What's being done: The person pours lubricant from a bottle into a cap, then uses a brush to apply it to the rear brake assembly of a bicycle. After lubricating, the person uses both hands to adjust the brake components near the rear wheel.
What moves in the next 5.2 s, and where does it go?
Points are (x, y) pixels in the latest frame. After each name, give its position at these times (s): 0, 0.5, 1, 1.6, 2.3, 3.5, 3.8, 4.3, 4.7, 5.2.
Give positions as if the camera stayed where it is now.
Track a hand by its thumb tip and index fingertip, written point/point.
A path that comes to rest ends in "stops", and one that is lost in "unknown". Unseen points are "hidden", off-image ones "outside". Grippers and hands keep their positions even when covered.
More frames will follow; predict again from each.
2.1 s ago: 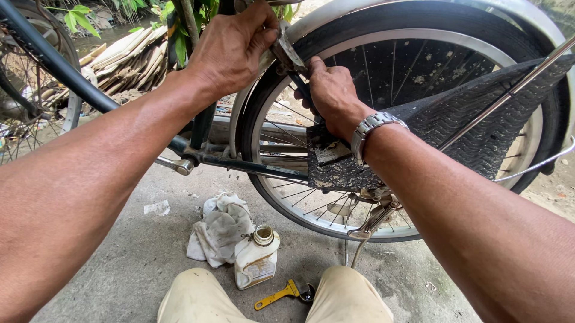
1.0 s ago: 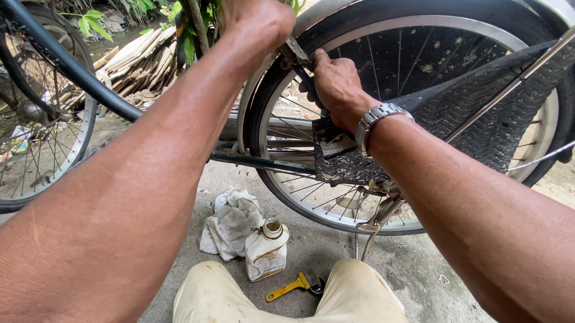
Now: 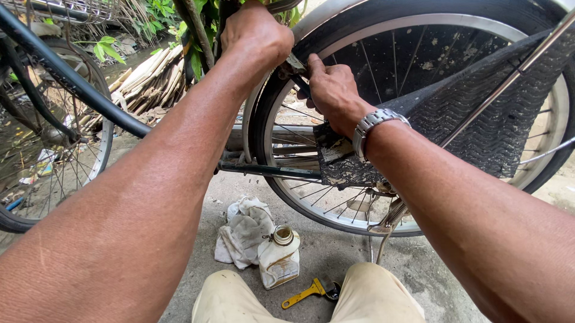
left hand: (274, 38)/(264, 32) (267, 34)/(253, 33) (270, 35)/(267, 40) (272, 39)/(267, 46) (266, 35)/(264, 35) (263, 49)/(271, 37) (264, 46)/(267, 43) (263, 49)/(277, 36) (261, 51)/(269, 45) (257, 57)/(258, 63)
right hand: (312, 56)/(305, 89) (313, 58)/(305, 90) (313, 57)/(304, 94) (313, 56)/(304, 89) (313, 59)/(304, 92) (315, 58)/(309, 81) (314, 57)/(308, 78) (318, 56)/(311, 77) stops

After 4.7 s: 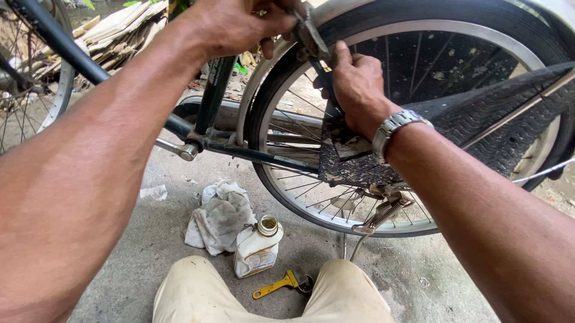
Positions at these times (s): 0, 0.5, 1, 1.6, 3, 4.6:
small brown bottle cap: (305, 284) (305, 284) (305, 284) (305, 284) hidden (318, 263)
left hand: (289, 24)/(298, 19) (285, 30)/(281, 37) (285, 148)/(281, 166) (281, 197)/(281, 209) (310, 271)/(308, 252) (311, 271)/(313, 257)
right hand: (342, 44)/(327, 67) (340, 41)/(330, 68) (342, 43)/(338, 69) (340, 74)/(345, 69) (331, 58)/(327, 75) unknown

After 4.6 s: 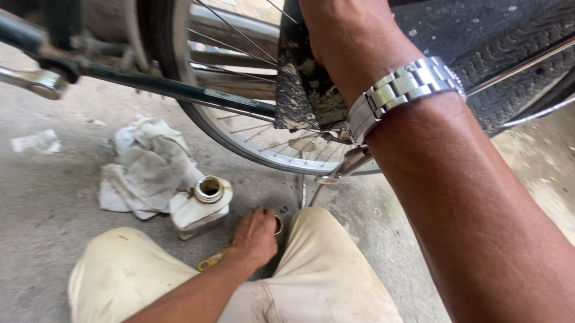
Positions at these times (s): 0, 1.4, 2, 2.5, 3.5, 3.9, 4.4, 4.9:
small brown bottle cap: (275, 224) outside hidden hidden outside outside outside outside
left hand: (268, 235)/(269, 219) outside outside outside outside outside outside outside

